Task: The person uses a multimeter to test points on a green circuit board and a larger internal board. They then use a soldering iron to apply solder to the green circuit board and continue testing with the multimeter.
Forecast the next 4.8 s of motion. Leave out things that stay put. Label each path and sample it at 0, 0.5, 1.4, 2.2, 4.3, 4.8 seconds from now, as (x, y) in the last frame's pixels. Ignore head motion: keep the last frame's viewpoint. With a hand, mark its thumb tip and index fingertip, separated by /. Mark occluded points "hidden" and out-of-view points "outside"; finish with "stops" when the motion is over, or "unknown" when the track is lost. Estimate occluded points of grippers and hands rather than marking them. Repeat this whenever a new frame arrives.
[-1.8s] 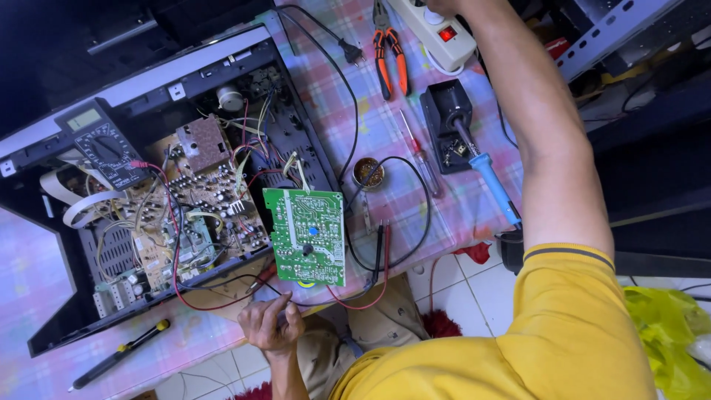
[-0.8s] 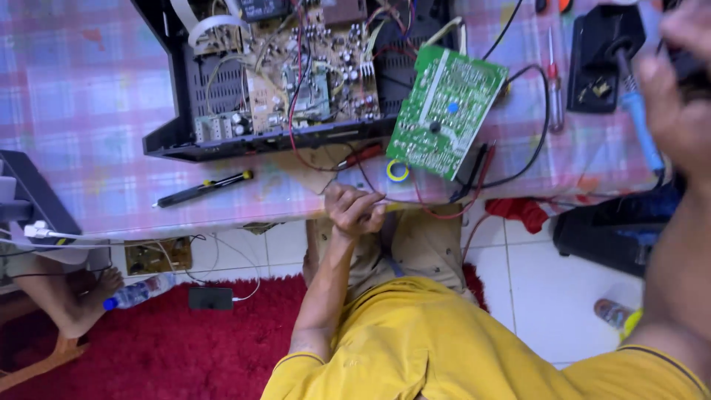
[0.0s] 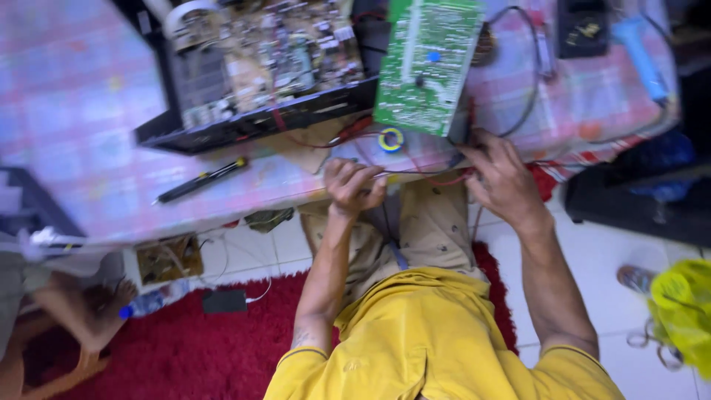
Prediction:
red multimeter probe: (470, 120) (516, 124) (413, 184) (448, 204) (352, 146) (347, 145)
black multimeter probe: (460, 124) (501, 128) (394, 227) (311, 164) (340, 164) (336, 165)
left hand: (386, 180)/(380, 173) (384, 172)/(378, 163) (393, 221)/(415, 198) (307, 174)/(300, 149) (340, 160)/(328, 147) (335, 156)/(323, 144)
right hand: (468, 169)/(458, 149) (487, 155)/(479, 150) (414, 229)/(409, 220) (427, 221)/(445, 229) unknown

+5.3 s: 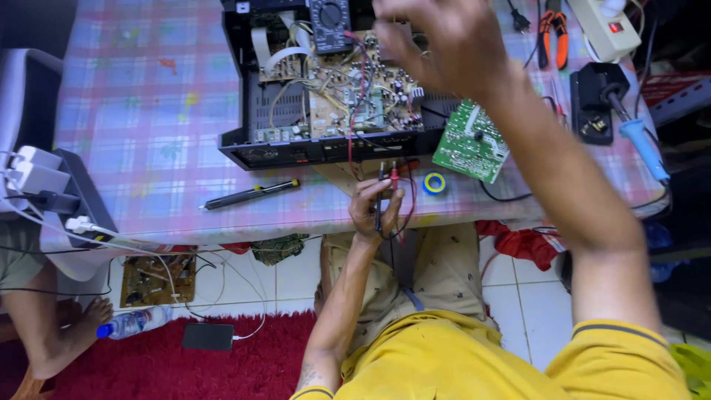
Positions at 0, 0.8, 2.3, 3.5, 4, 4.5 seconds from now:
red multimeter probe: (394, 187) (464, 201) (475, 176) (473, 175) (481, 161) (477, 159)
black multimeter probe: (379, 198) (441, 213) (421, 181) (421, 181) (429, 183) (428, 179)
left hand: (399, 193)/(386, 184) (454, 201)/(456, 187) (435, 172)/(431, 163) (435, 171)/(432, 163) (442, 176)/(438, 167) (442, 171)/(439, 164)
right hand: (394, 59)/(400, 51) (460, 230)/(454, 216) (473, 182)/(470, 174) (470, 183)/(466, 175) (483, 165)/(477, 158) (479, 161)/(473, 157)

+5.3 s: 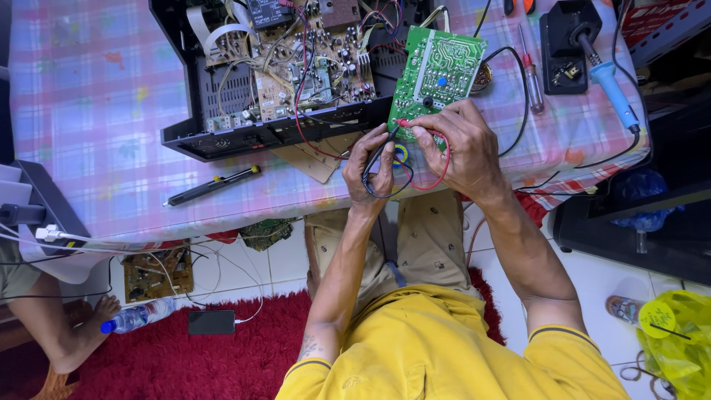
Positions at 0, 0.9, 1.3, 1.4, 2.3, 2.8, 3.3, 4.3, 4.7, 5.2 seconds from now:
red multimeter probe: (417, 127) (418, 129) (425, 136) (424, 137) (425, 138) (417, 137) (421, 171) (416, 148) (420, 190) (447, 187)
black multimeter probe: (378, 153) (377, 156) (372, 160) (372, 160) (374, 160) (374, 158) (361, 163) (368, 163) (328, 183) (337, 191)
left hand: (391, 144)/(388, 136) (389, 148)/(386, 141) (383, 150)/(380, 144) (383, 149)/(380, 144) (384, 150)/(381, 144) (384, 150)/(379, 142) (372, 153)/(366, 146) (377, 156)/(371, 146) (338, 174)/(330, 166) (341, 179)/(342, 172)
right hand: (415, 129)/(410, 126) (421, 134)/(418, 129) (432, 145)/(428, 138) (431, 148)/(427, 141) (436, 147)/(429, 141) (427, 152)/(420, 143) (425, 182)/(420, 174) (424, 163)/(416, 154) (425, 205)/(421, 198) (446, 205)/(442, 196)

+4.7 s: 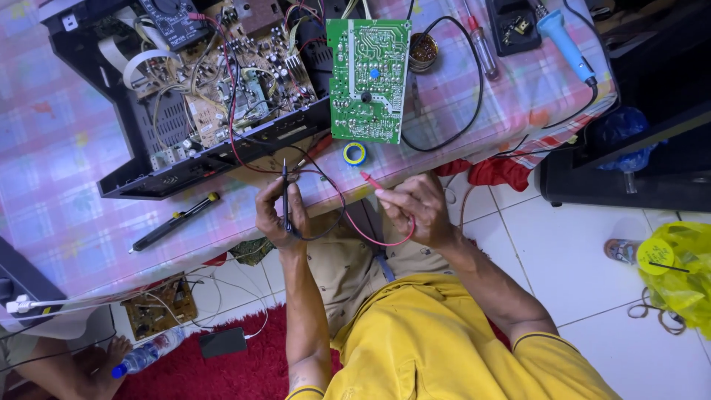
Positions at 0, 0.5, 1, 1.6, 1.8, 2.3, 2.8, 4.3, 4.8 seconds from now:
red multimeter probe: (379, 188) (407, 178) (371, 196) (315, 180) (316, 179) (310, 172) (315, 177) (307, 173) (307, 173)
black multimeter probe: (286, 198) (298, 204) (255, 200) (247, 193) stops
left hand: (293, 186)/(283, 181) (299, 190)/(298, 184) (259, 212)/(244, 187) (257, 194)/(232, 179) (254, 196)/(231, 182) (307, 190)/(294, 176) (307, 207)/(296, 196) (323, 190)/(328, 191) (335, 173)/(335, 181)
right hand: (386, 203)/(380, 197) (409, 197)/(404, 189) (377, 222)/(368, 205) (313, 193)/(298, 168) (316, 188)/(298, 171) (322, 185)/(306, 172) (328, 179)/(319, 170) (464, 135)/(453, 141) (483, 77)/(469, 86)

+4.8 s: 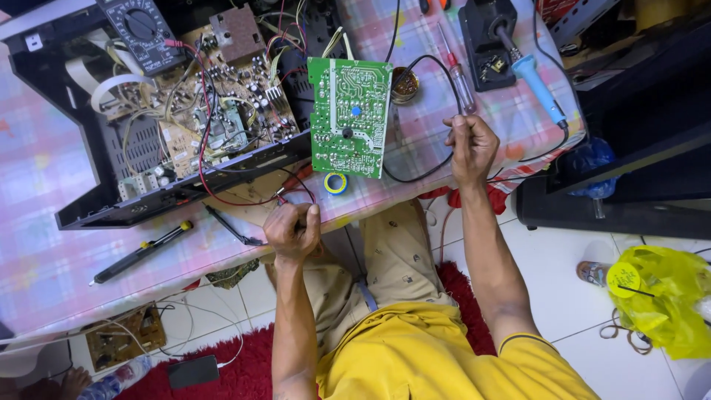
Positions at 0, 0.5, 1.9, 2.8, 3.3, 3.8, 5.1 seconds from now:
left hand: (313, 206)/(313, 213) (313, 205)/(313, 209) (302, 205)/(301, 212) (295, 205)/(295, 212) (306, 200)/(306, 204) (308, 199)/(310, 204) (310, 193)/(310, 199)
right hand: (458, 116)/(445, 123) (452, 118)/(442, 125) (446, 115)/(442, 126) (441, 120)/(442, 129) (446, 118)/(440, 130) (438, 122)/(431, 130) (592, 224)/(598, 187)

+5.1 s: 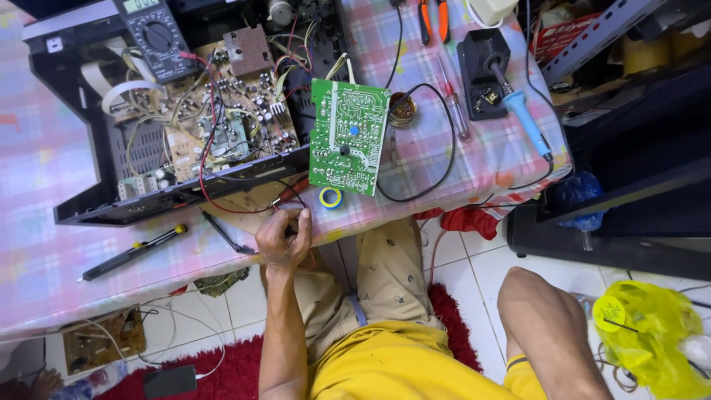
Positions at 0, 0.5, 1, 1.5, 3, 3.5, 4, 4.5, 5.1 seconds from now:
red multimeter probe: hidden hidden hidden hidden (300, 218) (300, 218) (299, 220) (305, 224) (318, 227)
blue-handled soldering iron: (518, 106) (518, 106) (518, 106) (518, 106) (518, 106) (518, 106) (517, 116) (554, 191) outside
left hand: (305, 212)/(305, 218) (305, 213)/(305, 219) (324, 209)/(325, 211) (311, 210)/(310, 202) (228, 250)/(214, 237) (298, 229)/(293, 228) (290, 222)/(290, 223) (302, 233)/(299, 227) (315, 233)/(313, 222)
right hand: (575, 263)/(581, 228) (561, 279)/(520, 243) (456, 189)/(425, 190) (417, 155)/(420, 161) (401, 193)/(399, 170) (410, 179)/(406, 167) (525, 135)/(519, 137) (576, 217)/(560, 186) outside

